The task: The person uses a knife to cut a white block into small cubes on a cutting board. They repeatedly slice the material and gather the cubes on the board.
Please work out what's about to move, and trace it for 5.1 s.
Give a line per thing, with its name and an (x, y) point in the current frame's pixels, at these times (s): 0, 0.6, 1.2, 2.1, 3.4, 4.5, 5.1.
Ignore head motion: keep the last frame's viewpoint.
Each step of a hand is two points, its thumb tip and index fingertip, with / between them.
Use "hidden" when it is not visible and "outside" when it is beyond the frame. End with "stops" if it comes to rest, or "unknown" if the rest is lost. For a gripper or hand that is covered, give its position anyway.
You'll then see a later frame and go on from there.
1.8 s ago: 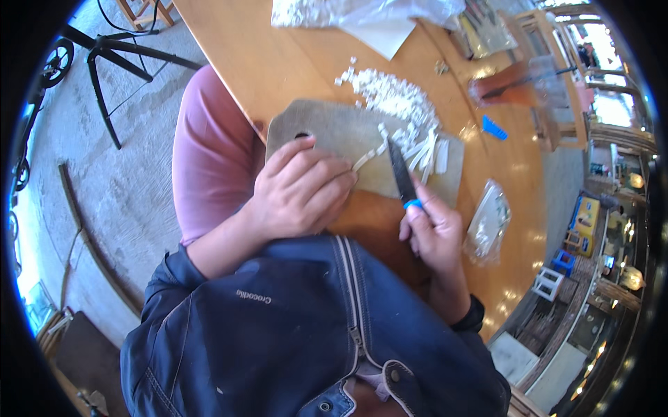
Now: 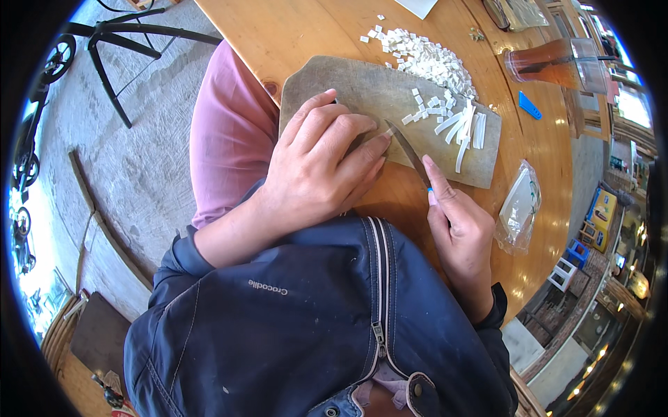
knife with blue handle: (423, 175) (422, 179) (431, 171) (491, 151) (433, 171) (427, 168) (426, 171)
thin white strip: hidden hidden hidden (448, 125) (404, 129) (398, 132) (394, 132)
left hand: (369, 159)/(386, 138) (366, 161)/(383, 139) (361, 153)/(378, 135) (423, 123)/(417, 108) (390, 169)/(403, 131) (382, 183)/(394, 135) (379, 181)/(393, 136)
right hand: (433, 205)/(426, 154) (434, 204)/(427, 158) (435, 200)/(433, 152) (486, 173)/(493, 137) (438, 200)/(440, 149) (434, 203)/(432, 153) (433, 204)/(430, 154)

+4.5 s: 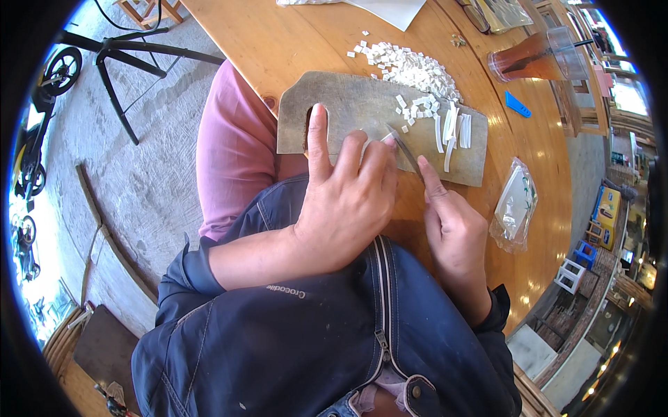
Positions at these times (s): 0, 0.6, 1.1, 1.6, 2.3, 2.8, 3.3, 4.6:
knife with blue handle: (419, 172) (418, 174) (414, 178) (414, 179) (412, 179) (411, 181) (407, 181) (416, 171)
thin white strip: (388, 139) (385, 139) (379, 142) (381, 143) (378, 144) (376, 146) (372, 149) hidden
left hand: (377, 188)/(384, 141) (374, 186)/(383, 143) (370, 189)/(377, 147) (371, 187)/(377, 147) (369, 187)/(374, 149) (366, 189)/(370, 154) (367, 194)/(361, 165) (347, 163)/(357, 136)
right hand: (429, 206)/(422, 156) (427, 207)/(420, 157) (424, 207)/(417, 158) (424, 210)/(416, 160) (422, 209)/(413, 160) (420, 211)/(412, 160) (420, 207)/(408, 164) (426, 190)/(418, 151)

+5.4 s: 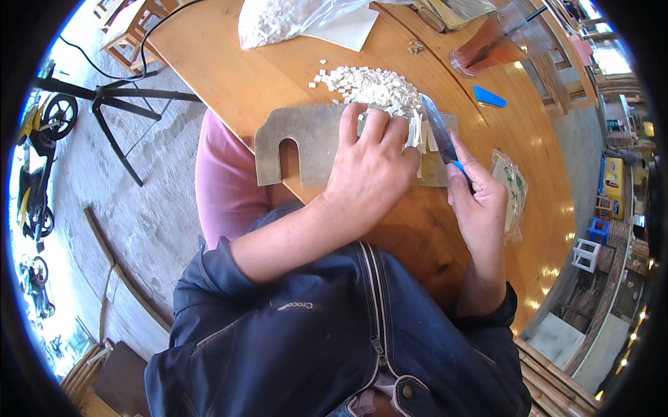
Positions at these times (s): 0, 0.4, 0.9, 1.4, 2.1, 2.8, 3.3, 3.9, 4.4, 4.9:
knife with blue handle: (448, 151) (435, 157) (404, 171) (399, 170) (400, 171) (400, 173) (400, 177) (396, 180) (405, 172) (396, 178)
thin white strip: (380, 150) (366, 155) (350, 149) (353, 150) (352, 152) (351, 152) (350, 156) stops
left hand: (394, 170)/(399, 160) (349, 184)/(357, 173) (353, 186)/(351, 156) (359, 185)/(357, 154) (355, 197)/(354, 157) (355, 196)/(353, 157) (355, 195)/(351, 160) (350, 197)/(350, 163) (346, 178)/(344, 167) (346, 175)/(344, 166)
right hand: (449, 172)/(449, 135) (437, 179)/(435, 140) (416, 189)/(400, 149) (413, 186)/(389, 148) (417, 188)/(395, 152) (417, 191)/(393, 155) (416, 197)/(391, 160) (414, 199)/(389, 163) (421, 193)/(397, 154) (414, 199)/(389, 162)

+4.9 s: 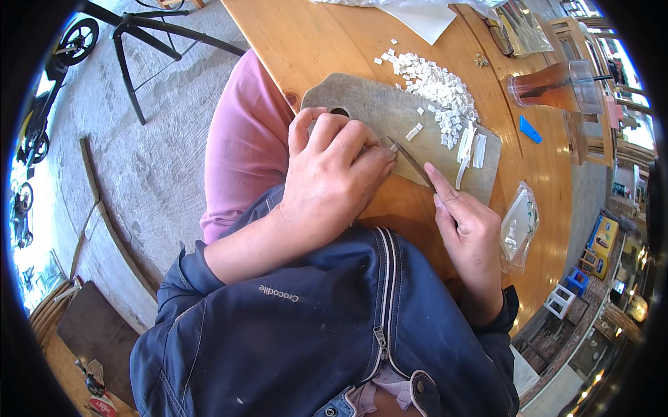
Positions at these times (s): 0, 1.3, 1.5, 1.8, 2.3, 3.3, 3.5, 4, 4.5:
knife with blue handle: (429, 181) (422, 186) (421, 187) (420, 187) (411, 195) (509, 161) (507, 161) (440, 174) (438, 178)
thin white strip: (461, 172) (461, 172) (461, 172) (461, 172) (461, 172) (457, 161) (448, 168) (404, 150) (408, 146)
left hand: (381, 164)/(385, 155) (378, 160)/(375, 155) (378, 161)/(374, 156) (375, 159)/(371, 152) (358, 147)/(363, 136) (443, 166)/(433, 156) (430, 168)/(420, 159) (386, 161)/(393, 139) (385, 181)/(404, 146)
right hand: (438, 206)/(428, 163) (434, 211)/(424, 168) (431, 212)/(423, 169) (433, 209)/(422, 169) (429, 212)/(416, 172) (505, 179)/(515, 144) (504, 178)/(516, 142) (447, 197)/(447, 152) (443, 199)/(439, 157)

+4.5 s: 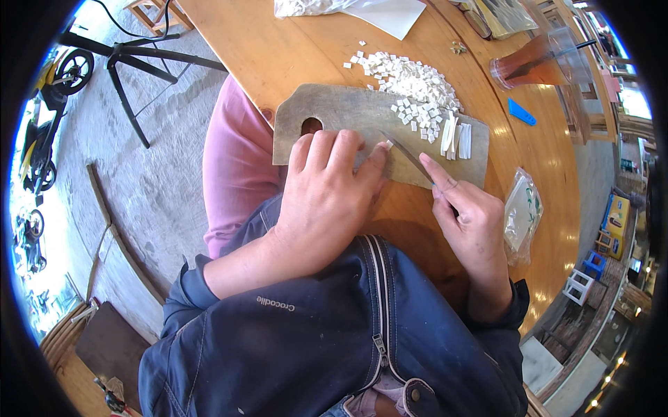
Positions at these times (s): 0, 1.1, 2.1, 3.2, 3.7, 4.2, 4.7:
knife with blue handle: (427, 175) (423, 177) (423, 176) (418, 180) (425, 174) (413, 180) (412, 183)
thin white strip: (386, 146) (385, 149) (376, 144) (374, 147) (372, 147) (372, 151) (370, 155)
left hand: (372, 184)/(386, 146) (378, 191)/(381, 153) (371, 171)/(381, 149) (362, 168)/(377, 151) (366, 164)/(367, 157) stops
right hand: (436, 195)/(423, 153) (435, 203)/(420, 162) (434, 198)/(422, 155) (431, 204)/(416, 162) (433, 201)/(419, 157) (427, 206)/(411, 163) (427, 208)/(412, 163)

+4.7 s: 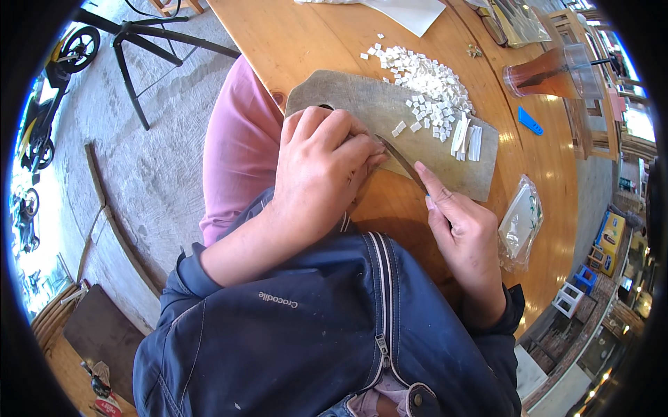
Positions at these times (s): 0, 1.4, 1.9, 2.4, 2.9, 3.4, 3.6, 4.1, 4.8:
knife with blue handle: (419, 181) (417, 183) (417, 182) (431, 170) (488, 150) (486, 150) (484, 154) (453, 162) (451, 164)
left hand: (373, 158)/(374, 148) (373, 153)/(369, 144) (363, 161)/(364, 150) (354, 157)/(358, 146) (444, 160)/(437, 139) (438, 141)/(438, 128) (417, 132)/(420, 123) (341, 146)/(352, 130) (358, 160)/(374, 145)
right hand: (431, 208)/(420, 161) (429, 208)/(418, 163) (425, 205)/(419, 160) (436, 188)/(431, 146) (488, 167)/(495, 128) (486, 171)/(491, 132) (483, 173)/(488, 133) (458, 179)/(456, 138) (456, 181)/(455, 140)

